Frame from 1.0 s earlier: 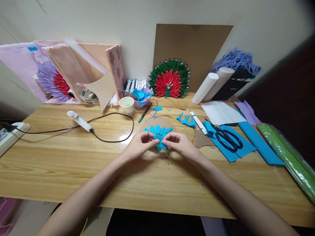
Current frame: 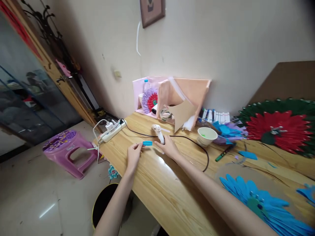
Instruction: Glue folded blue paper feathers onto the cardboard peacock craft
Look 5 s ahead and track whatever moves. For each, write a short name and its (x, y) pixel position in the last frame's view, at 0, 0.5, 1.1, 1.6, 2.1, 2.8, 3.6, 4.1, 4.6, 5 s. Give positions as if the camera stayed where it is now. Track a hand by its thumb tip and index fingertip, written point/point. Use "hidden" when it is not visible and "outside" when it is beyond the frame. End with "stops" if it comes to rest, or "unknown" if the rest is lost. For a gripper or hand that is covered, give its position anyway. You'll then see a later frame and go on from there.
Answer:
folded blue paper feather: (147, 144) (139, 142) (140, 143) (140, 143) (140, 143) (140, 143) (140, 143) (165, 154) (254, 178) (265, 191)
white hot glue gun: (158, 132) (156, 139) (154, 142) (155, 142) (157, 142) (157, 143) (162, 132) stops
left hand: (144, 142)/(145, 144) (135, 142)/(137, 143) (136, 142)/(138, 144) (136, 142)/(138, 144) (137, 142)/(139, 144) (136, 142)/(138, 144) (136, 142)/(138, 143) (161, 150)/(161, 153) (247, 167)/(244, 171) (258, 181)/(252, 185)
right hand: (156, 142)/(160, 139) (158, 146)/(159, 149) (157, 149)/(162, 155) (159, 149)/(164, 155) (159, 149)/(164, 155) (158, 150)/(163, 156) (161, 140)/(162, 143) (172, 143)/(172, 140) (283, 194)/(279, 189) (284, 205)/(279, 199)

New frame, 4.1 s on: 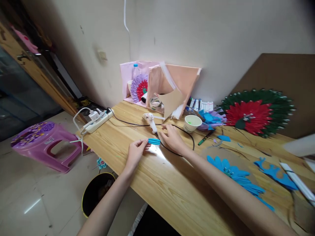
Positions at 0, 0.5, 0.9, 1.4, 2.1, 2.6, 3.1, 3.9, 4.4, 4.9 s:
folded blue paper feather: (154, 142) (228, 156) (235, 166) (234, 168) (237, 169) (237, 168) (238, 168) (239, 168) (240, 169) (240, 171)
left hand: (149, 138)/(150, 141) (223, 148)/(221, 152) (231, 159)/(225, 162) (233, 160)/(227, 163) (238, 165)/(232, 165) (238, 163)/(229, 162) (239, 164)/(230, 164) (238, 164)/(230, 165) (240, 164)/(233, 165) (245, 169)/(236, 173)
right hand: (161, 131)/(161, 128) (247, 167)/(245, 163) (247, 175)/(244, 171) (247, 175)/(243, 173) (247, 174)/(246, 174) (250, 174)/(247, 172) (251, 176)/(248, 175) (252, 177)/(246, 173) (252, 177)/(247, 175) (248, 177)/(248, 178)

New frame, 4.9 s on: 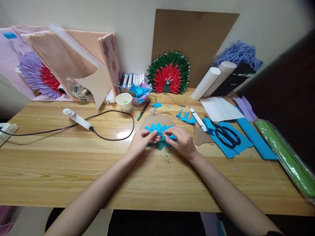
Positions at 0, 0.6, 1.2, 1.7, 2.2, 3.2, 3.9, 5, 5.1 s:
left hand: (160, 131)/(159, 136) (160, 131)/(159, 135) (159, 131)/(158, 136) (158, 129)/(156, 134) (161, 132)/(160, 136) (159, 131)/(158, 135) (158, 134)/(159, 129) (155, 135)/(157, 127) (157, 138)/(159, 128)
right hand: (165, 135)/(164, 136) (165, 135)/(164, 136) (165, 136)/(162, 136) (167, 136)/(165, 132) (165, 137)/(163, 135) (166, 135)/(162, 134) (165, 136)/(165, 137) (166, 133)/(164, 131) (161, 140)/(159, 136)

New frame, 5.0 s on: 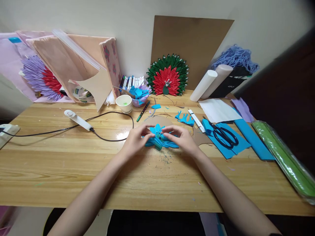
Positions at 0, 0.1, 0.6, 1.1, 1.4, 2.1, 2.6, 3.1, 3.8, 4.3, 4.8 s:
folded blue paper feather: (158, 132) (158, 136) (176, 125) (178, 123) (179, 129) (168, 128) (166, 130) (166, 129) (132, 133) (83, 146) (64, 142)
blue peacock craft on round cardboard: (160, 136) (160, 136) (161, 133) (161, 133) (158, 137) (159, 140) (158, 141) stops
left hand: (154, 135)/(156, 128) (156, 139)/(158, 129) (152, 129)/(152, 126) (146, 128)/(144, 124) (144, 126)/(144, 123) (158, 131)/(161, 129) (160, 131)/(159, 131) (163, 131)/(161, 133) (123, 134)/(125, 136) (87, 145)/(93, 146) (60, 147)/(68, 144)
right hand: (164, 134)/(163, 131) (160, 141)/(158, 136) (179, 122)/(174, 119) (183, 120)/(183, 120) (180, 126)/(183, 128) (171, 125)/(171, 123) (169, 128)/(169, 126) (169, 127)/(169, 125) (140, 135)/(136, 135) (91, 151)/(88, 150) (75, 127)/(78, 127)

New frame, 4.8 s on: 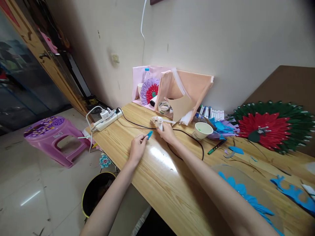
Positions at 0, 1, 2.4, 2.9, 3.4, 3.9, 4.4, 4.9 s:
folded blue paper feather: (150, 134) (144, 135) (143, 135) (149, 136) (211, 168) (308, 213) (312, 201) outside
white hot glue gun: (159, 123) (161, 133) (162, 133) (156, 122) (160, 121) stops
blue peacock craft on round cardboard: (239, 193) (239, 193) (239, 193) (239, 193) (239, 193) (239, 193) (232, 191) (229, 198)
left hand: (148, 137)/(150, 137) (142, 136)/(143, 137) (141, 136)/(142, 136) (151, 142)/(151, 139) (215, 169)/(213, 167) (309, 215)/(307, 213) (224, 160)/(213, 159) (225, 160)/(218, 161)
right hand: (157, 128)/(158, 128) (160, 138)/(167, 145) (161, 137)/(167, 144) (154, 125)/(154, 126) (217, 163)/(207, 166) outside/(309, 216) outside outside

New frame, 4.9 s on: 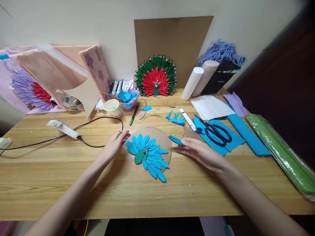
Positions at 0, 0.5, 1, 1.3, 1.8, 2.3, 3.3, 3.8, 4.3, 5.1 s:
folded blue paper feather: (175, 140) (172, 130) (164, 145) (162, 147) (157, 149) (155, 148) (160, 143) (162, 144) stops
blue peacock craft on round cardboard: (148, 151) (149, 151) (149, 154) (148, 154) (148, 153) (147, 154) (152, 152) (156, 156) stops
left hand: (127, 130)/(129, 132) (160, 148)/(160, 146) (157, 152)/(157, 151) (156, 152)/(155, 152) (154, 145)/(157, 145) (132, 143)/(136, 136) (140, 163)/(138, 137) (142, 168)/(134, 143) (163, 138)/(161, 141) (163, 141)/(161, 142)
right hand: (181, 139)/(178, 144) (176, 126)/(180, 127) (168, 141)/(170, 139) (165, 144)/(166, 143) (163, 145)/(164, 144) (160, 143)/(163, 144) (163, 136)/(163, 137) (166, 139)/(164, 137) stops

